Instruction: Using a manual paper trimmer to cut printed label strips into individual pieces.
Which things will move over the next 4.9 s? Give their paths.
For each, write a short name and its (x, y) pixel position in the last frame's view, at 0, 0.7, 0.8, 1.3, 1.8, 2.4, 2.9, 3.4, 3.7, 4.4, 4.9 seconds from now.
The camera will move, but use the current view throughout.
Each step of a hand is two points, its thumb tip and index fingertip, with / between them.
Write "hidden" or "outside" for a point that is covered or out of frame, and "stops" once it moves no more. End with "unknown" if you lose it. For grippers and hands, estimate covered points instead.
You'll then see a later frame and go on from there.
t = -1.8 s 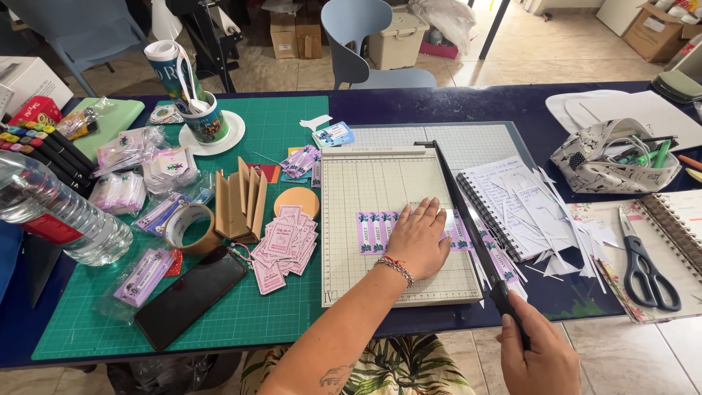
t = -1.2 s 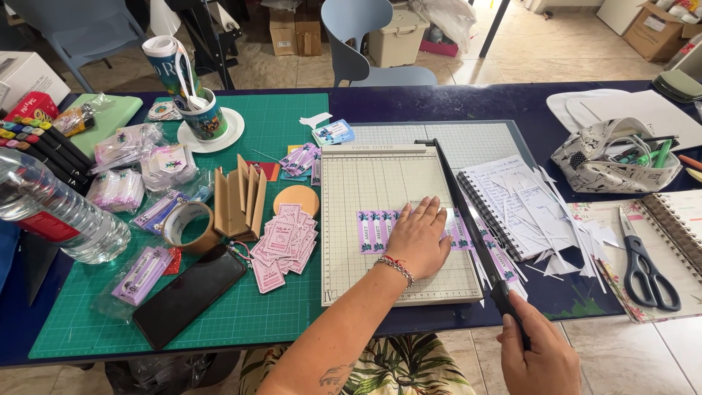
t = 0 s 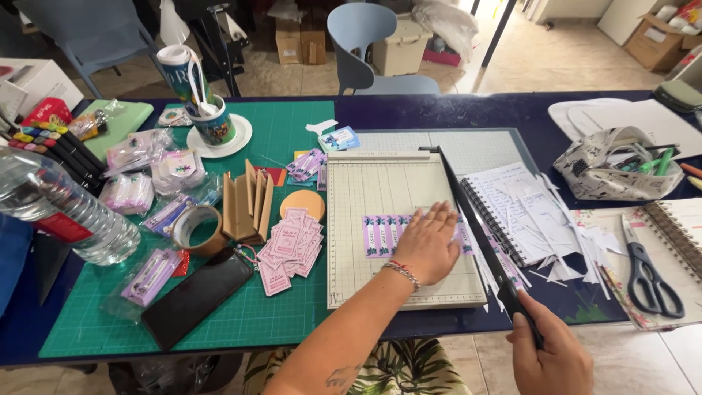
left hand: (461, 239)/(456, 211) (455, 243)/(450, 215) (455, 242)/(449, 215) (456, 243)/(450, 215) (465, 242)/(458, 213) (466, 245)/(458, 216) (445, 240)/(439, 212) (457, 240)/(451, 213) (457, 240)/(451, 213) (458, 240)/(452, 213) (466, 243)/(457, 214)
right hand: (521, 317)/(524, 290) (518, 321)/(519, 294) (518, 321)/(519, 294) (516, 323)/(517, 296) (517, 323)/(516, 297) (511, 330)/(511, 306) (521, 318)/(524, 289) (517, 320)/(521, 292) stops

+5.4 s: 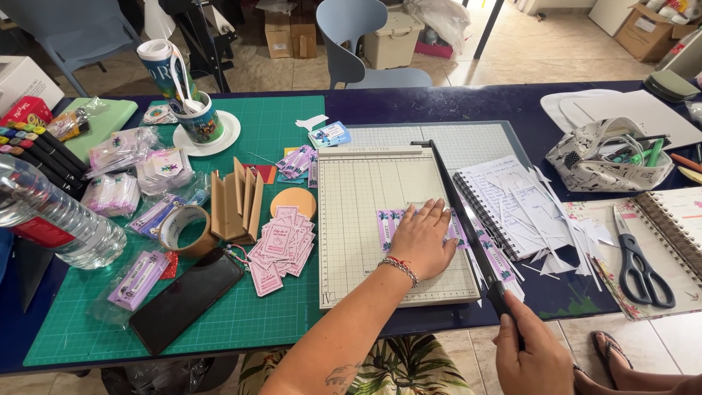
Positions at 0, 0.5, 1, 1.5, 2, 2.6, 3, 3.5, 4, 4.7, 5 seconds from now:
left hand: (459, 239)/(449, 210) (459, 233)/(444, 202) (453, 240)/(442, 210) (455, 240)/(444, 210) (455, 240)/(444, 210) (456, 240)/(447, 212) (456, 240)/(447, 212) (456, 240)/(447, 212) (456, 241)/(447, 212) (457, 236)/(443, 202) (440, 238)/(436, 219)

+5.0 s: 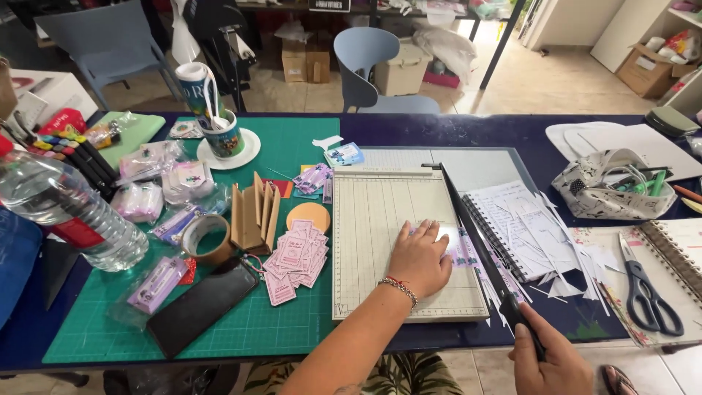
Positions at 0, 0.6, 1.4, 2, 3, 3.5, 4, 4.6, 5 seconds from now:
right hand: (522, 327)/(527, 303) (517, 330)/(523, 306) (517, 334)/(521, 309) (510, 344)/(511, 322) (516, 333)/(523, 305) stops

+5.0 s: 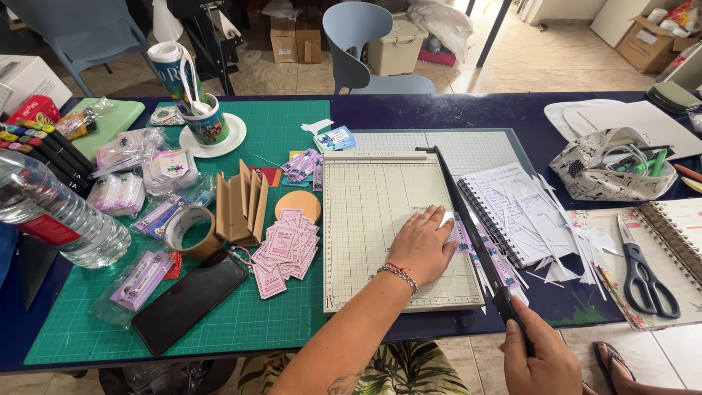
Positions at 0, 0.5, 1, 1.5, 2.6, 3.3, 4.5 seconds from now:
right hand: (513, 324)/(517, 298) (514, 324)/(517, 297) (503, 336)/(505, 312) (520, 319)/(523, 293) (516, 321)/(519, 297) (517, 322)/(520, 298) (506, 332)/(510, 309)

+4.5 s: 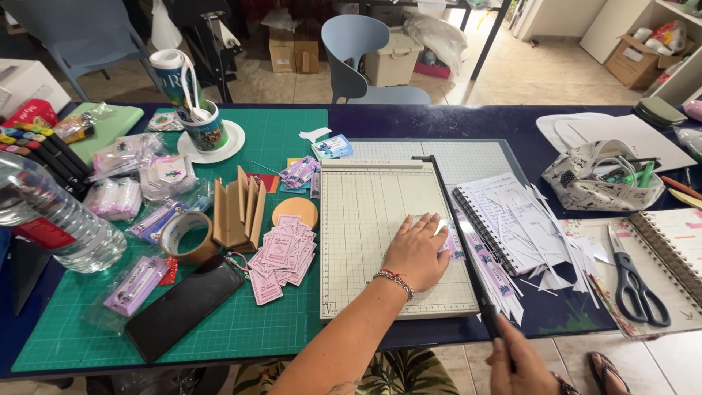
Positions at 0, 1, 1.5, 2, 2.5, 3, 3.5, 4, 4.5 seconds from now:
right hand: (501, 339)/(504, 315) (514, 325)/(515, 300) (512, 327)/(513, 302) (510, 328)/(510, 303) (510, 328)/(510, 305) (509, 333)/(512, 309) (515, 322)/(516, 295) (510, 327)/(512, 302) (509, 329)/(510, 303)

